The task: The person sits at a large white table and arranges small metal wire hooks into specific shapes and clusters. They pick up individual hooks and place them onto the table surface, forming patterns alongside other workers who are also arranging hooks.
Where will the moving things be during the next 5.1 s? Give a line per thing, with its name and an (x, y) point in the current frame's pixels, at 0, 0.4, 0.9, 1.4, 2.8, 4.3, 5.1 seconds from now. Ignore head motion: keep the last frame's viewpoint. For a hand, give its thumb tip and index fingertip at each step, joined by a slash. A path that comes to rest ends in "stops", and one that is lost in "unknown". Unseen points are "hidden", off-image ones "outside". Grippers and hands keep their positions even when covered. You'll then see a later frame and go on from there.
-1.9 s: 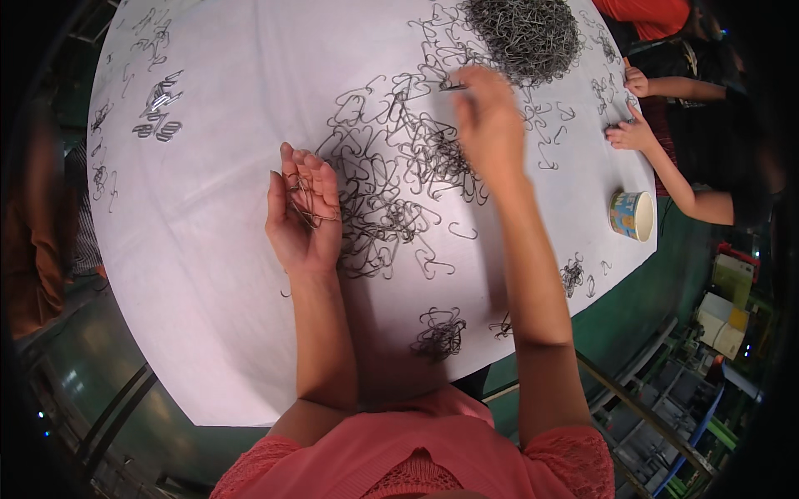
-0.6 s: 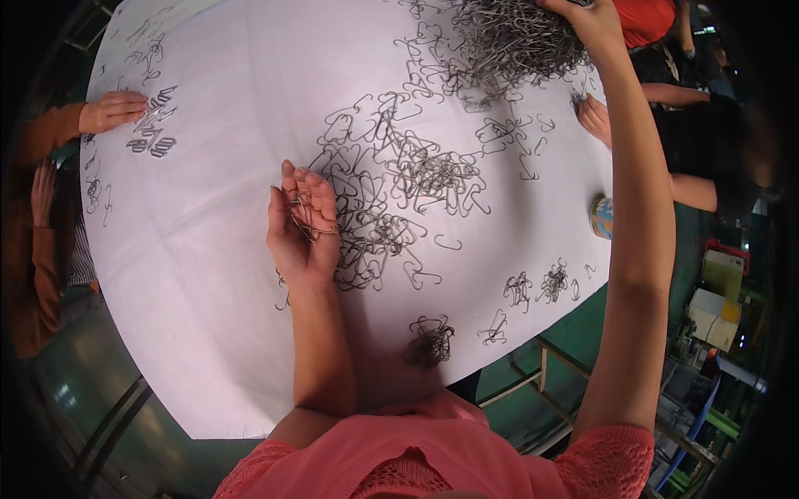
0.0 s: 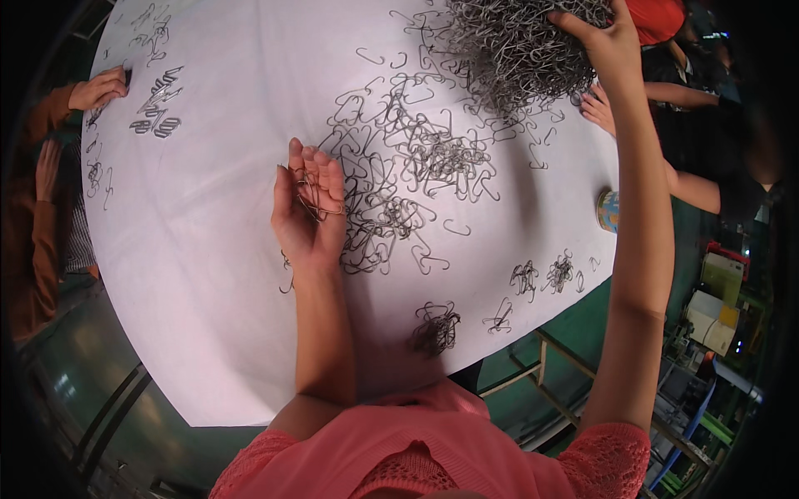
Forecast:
large tangled clump of metal hooks: (531, 47) (548, 58) (551, 53) (548, 42) (516, 50) stops
handful of metal wire hooks: (313, 196) (318, 196) (317, 195) (314, 196) (314, 202) (313, 199) (298, 186)
small metal wire hook: hidden hidden hidden hidden hidden (378, 83) (549, 178)
left hand: (277, 174)/(293, 145) (285, 174)/(299, 145) (283, 172)/(298, 145) (280, 172)/(295, 146) (279, 178)/(294, 149) (281, 175)/(292, 146) (270, 162)/(283, 131)
right hand: (561, 15)/outside (581, 40)/(605, 8) (587, 19)/outside (578, 9)/outside (411, 57)/(410, 55) (384, 78)/(387, 73) (551, 184)/(549, 183)

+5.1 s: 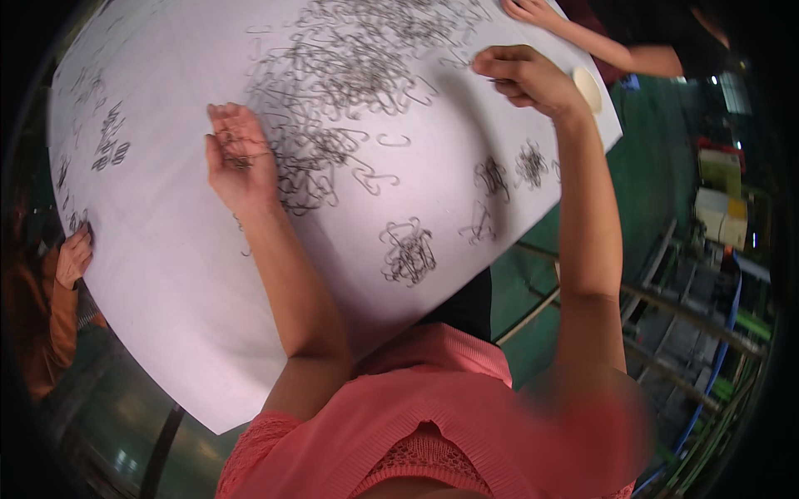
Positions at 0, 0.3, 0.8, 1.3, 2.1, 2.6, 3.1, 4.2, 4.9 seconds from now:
handful of metal wire hooks: (237, 152) (237, 137) (236, 135) (232, 142) (234, 143) (238, 163) hidden (227, 156) (229, 160)
small metal wire hook: (474, 66) (552, 163) (547, 164) hidden hidden hidden hidden hidden hidden
small metal wire hook: hidden hidden hidden hidden hidden hidden (463, 69) (499, 105) (499, 105)
small metal wire hook: hidden hidden hidden hidden hidden hidden hidden (521, 156) (502, 189)
left hand: (208, 140)/(211, 110) (208, 128)/(217, 98) (207, 128)/(215, 98) (205, 130)/(213, 102) (206, 133)/(212, 103) (203, 140)/(197, 146) (206, 137)/(211, 151) (203, 139)/(194, 143) (203, 140)/(194, 138)
right hand: (477, 70)/(477, 71) (555, 158)/(556, 164) (560, 164)/(552, 154) (550, 119)/(547, 110) (561, 163)/(564, 161) (512, 111)/(514, 106) (476, 75)/(478, 65) (524, 157)/(522, 156) (507, 194)/(513, 185)

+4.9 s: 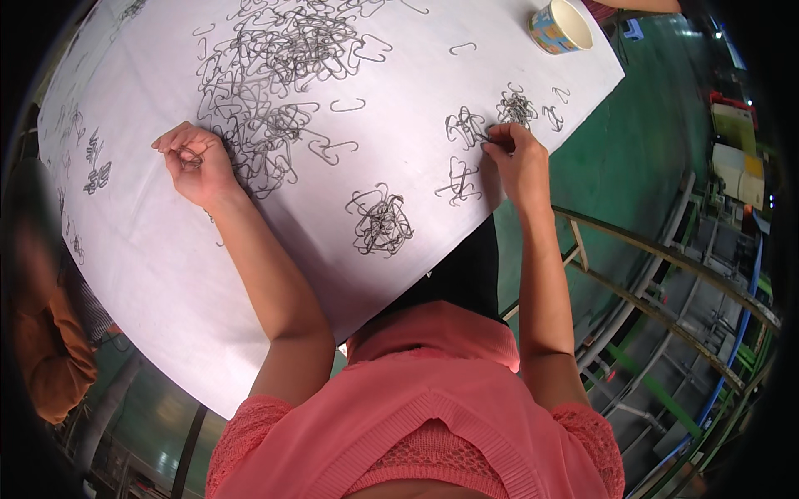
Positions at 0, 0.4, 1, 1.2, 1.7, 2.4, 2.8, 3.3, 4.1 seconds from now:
handful of metal wire hooks: (191, 161) (192, 163) (195, 170) (196, 170) (193, 177) stops
left hand: (164, 148)/(154, 150) (164, 152)/(155, 154) (165, 159)/(154, 160) (166, 159)/(155, 161) (165, 166)/(155, 169) stops
right hand: (490, 144)/(496, 133) (439, 102)/(441, 87) (378, 73)/(378, 63) (331, 78)/(326, 51) (299, 60)/(303, 24) (253, 40)/(261, 12) (253, 65)/(261, 24) (291, 43)/(303, 11) (368, 21)/(375, 4)

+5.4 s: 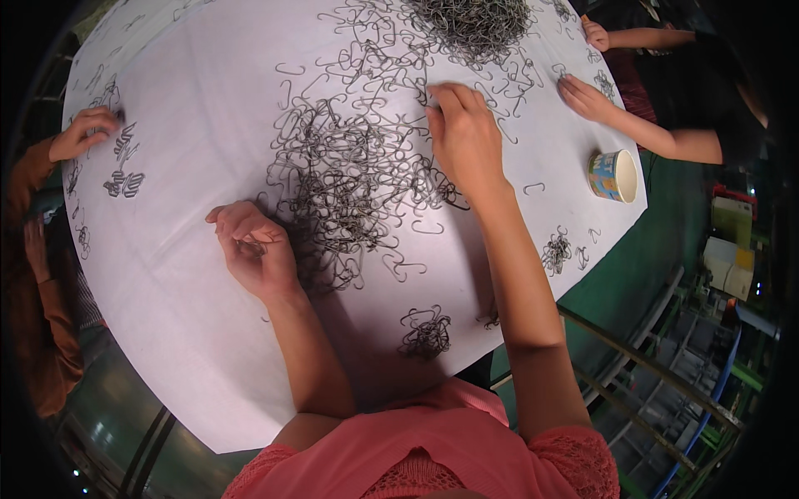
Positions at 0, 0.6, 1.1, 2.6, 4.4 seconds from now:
handful of metal wire hooks: (252, 247) (256, 250) (258, 250) (260, 248) (247, 231)
small metal wire hook: hidden hidden hidden (404, 10) (565, 225)
right hand: (435, 114)/(433, 97) (340, 100)/(348, 86) (343, 64)/(358, 37) outside (567, 225)/(568, 227)

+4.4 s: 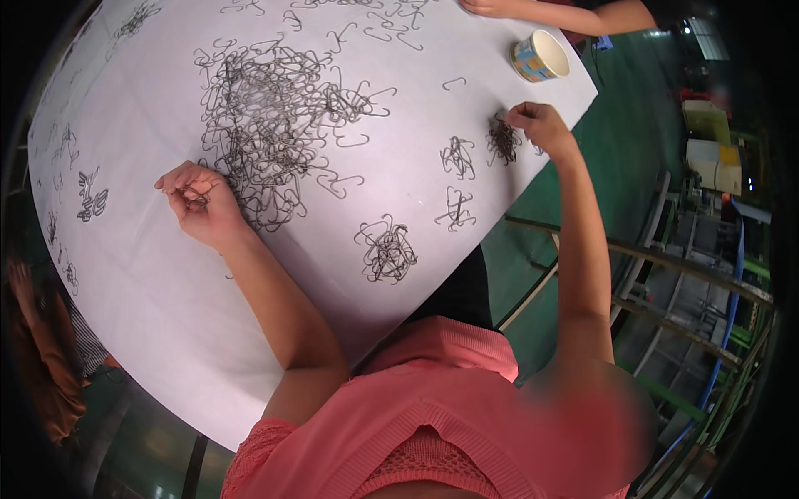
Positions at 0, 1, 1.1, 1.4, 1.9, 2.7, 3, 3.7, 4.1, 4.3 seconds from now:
small metal wire hook: hidden hidden hidden (224, 49) (286, 35) (474, 154) hidden hidden hidden hidden
left hand: (167, 187)/(157, 188) (171, 193)/(163, 196) stops
right hand: (506, 115)/(509, 119) (365, 113)/(362, 103) (341, 107)/(338, 98) (236, 46)/(234, 45) (283, 34)/(296, 33) (479, 160)/(483, 156) (422, 105)/(425, 96) (291, 19)/(305, 15) (309, 33)/(318, 30) (313, 26)/(320, 25)

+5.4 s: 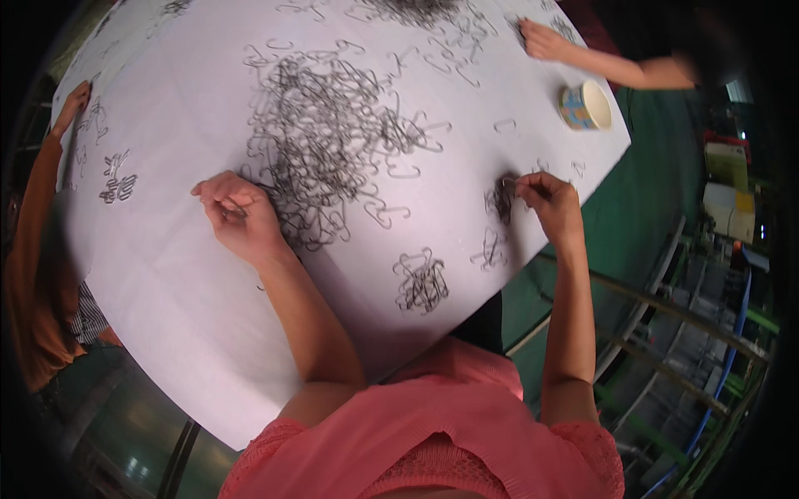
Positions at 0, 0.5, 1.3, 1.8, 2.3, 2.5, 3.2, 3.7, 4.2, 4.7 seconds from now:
handful of metal wire hooks: (236, 213) (235, 211) (245, 224) (247, 224) (250, 221) (250, 222) (253, 224) (233, 209) (232, 210) (235, 220)
small metal wire hook: hidden hidden hidden outside outside outside (499, 44) (580, 133) hidden hidden
left hand: (204, 191)/(192, 192) (202, 195)/(192, 194) (212, 207)/(202, 209) (214, 207)/(204, 211) (218, 202)/(210, 204) (218, 202)/(209, 204) (222, 206)/(210, 208) (204, 190)/(193, 190) (202, 192)/(193, 192) (204, 203)/(194, 203)
right hand: (523, 184)/(522, 180) (505, 141)/(503, 134) (274, 72)/(274, 40) outside outside outside outside (589, 129)/(583, 127) (558, 159)/(559, 160) outside/(359, 3)

